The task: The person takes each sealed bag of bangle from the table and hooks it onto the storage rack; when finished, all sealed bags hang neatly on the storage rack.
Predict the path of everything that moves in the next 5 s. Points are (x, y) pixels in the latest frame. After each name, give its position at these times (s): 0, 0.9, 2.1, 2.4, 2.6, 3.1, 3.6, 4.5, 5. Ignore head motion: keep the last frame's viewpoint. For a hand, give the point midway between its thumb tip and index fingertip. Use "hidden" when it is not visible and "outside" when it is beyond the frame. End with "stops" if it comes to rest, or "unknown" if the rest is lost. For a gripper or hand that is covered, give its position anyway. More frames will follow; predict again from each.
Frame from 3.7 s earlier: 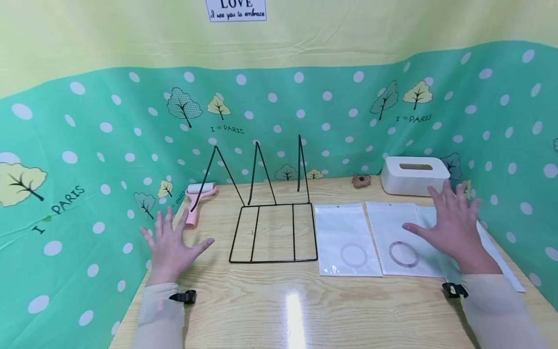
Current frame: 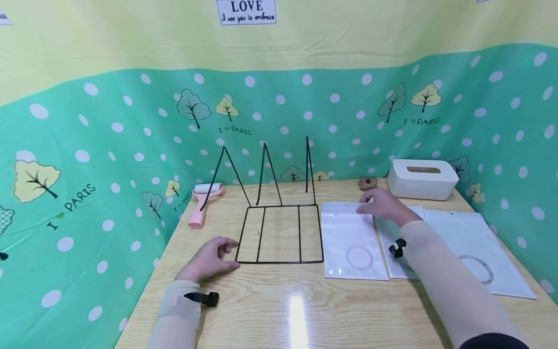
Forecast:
sealed bag with pale pink bangle: (352, 239) (355, 237) (357, 234) (357, 234) (357, 234) (363, 229) (359, 228) (341, 228) (325, 226)
right hand: (357, 209) (365, 203) (375, 209) (377, 212) (378, 212) (380, 206) (376, 204) (357, 202) (340, 201)

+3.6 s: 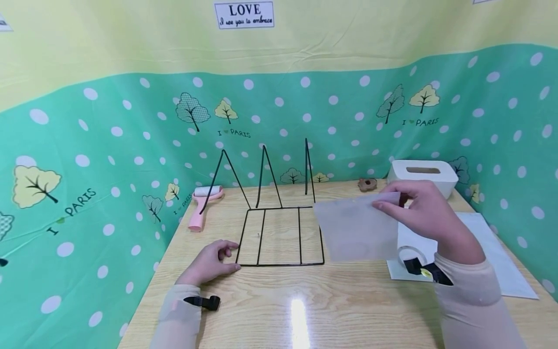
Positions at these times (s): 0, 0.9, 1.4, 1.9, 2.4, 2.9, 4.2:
sealed bag with pale pink bangle: (359, 229) (341, 230) (326, 227) (312, 231) (302, 232) (294, 233) (268, 239)
right hand: (376, 205) (357, 203) (339, 202) (324, 206) (314, 208) (308, 210) (282, 225)

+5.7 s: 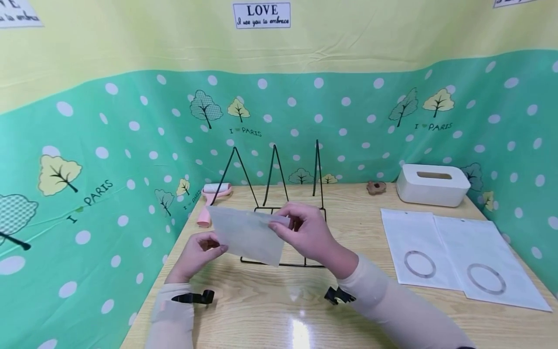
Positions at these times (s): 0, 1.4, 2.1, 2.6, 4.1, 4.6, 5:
sealed bag with pale pink bangle: (249, 235) (219, 231) (220, 224) (223, 219) (236, 188) stops
left hand: (220, 249) (194, 245) (193, 241) (196, 233) (212, 202) stops
right hand: (268, 226) (242, 222) (242, 212) (245, 205) (254, 169) stops

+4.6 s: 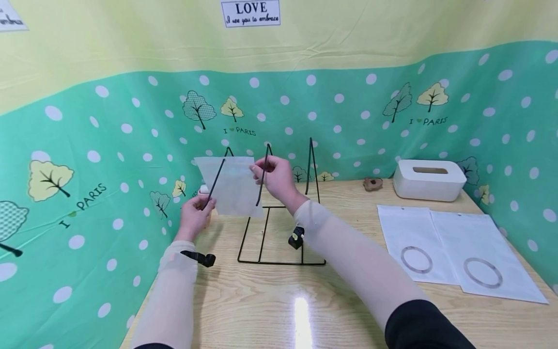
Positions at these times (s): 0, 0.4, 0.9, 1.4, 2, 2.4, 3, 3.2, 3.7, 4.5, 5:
left hand: (210, 201) (210, 200) (209, 199) (199, 199) (216, 217) (229, 231) (234, 241) (236, 246) (239, 253) stops
right hand: (247, 166) (249, 167) (253, 168) (273, 185) (319, 195) (367, 180) (409, 167) (416, 168) (434, 173) (419, 186) (416, 203)

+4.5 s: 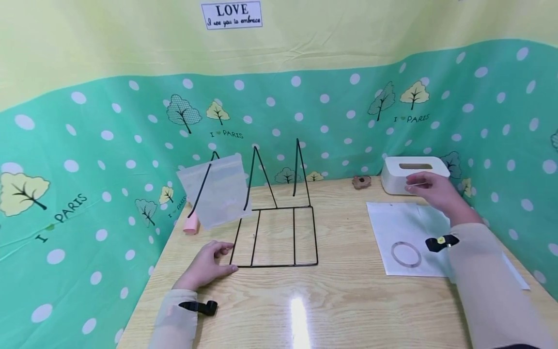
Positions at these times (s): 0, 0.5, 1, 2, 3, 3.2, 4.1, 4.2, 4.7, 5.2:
sealed bag with dark purple bangle: (400, 238) (400, 238) (400, 238) (394, 238) (391, 224) (391, 219) (400, 209) (401, 209) (391, 212) (381, 211)
right hand: (406, 182) (404, 199) (401, 206) (397, 204) (408, 186) (410, 182) (418, 181) stops

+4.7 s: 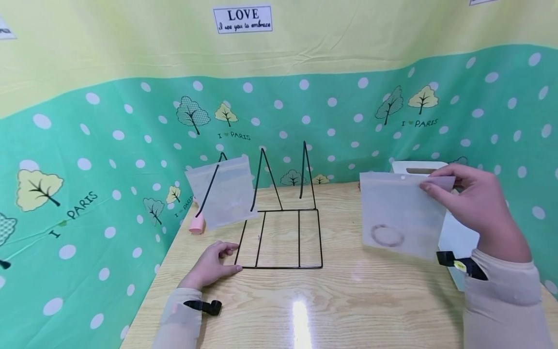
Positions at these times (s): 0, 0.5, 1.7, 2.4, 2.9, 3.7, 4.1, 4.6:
sealed bag with dark purple bangle: (405, 214) (396, 213) (363, 225) (338, 228) (327, 230) (309, 234) (296, 237) (285, 244)
left hand: (236, 259) (236, 259) (236, 260) (236, 260) (237, 257) (257, 258) (264, 267) (260, 266)
right hand: (428, 184) (424, 184) (389, 195) (360, 199) (348, 202) (328, 208) (314, 215) (301, 224)

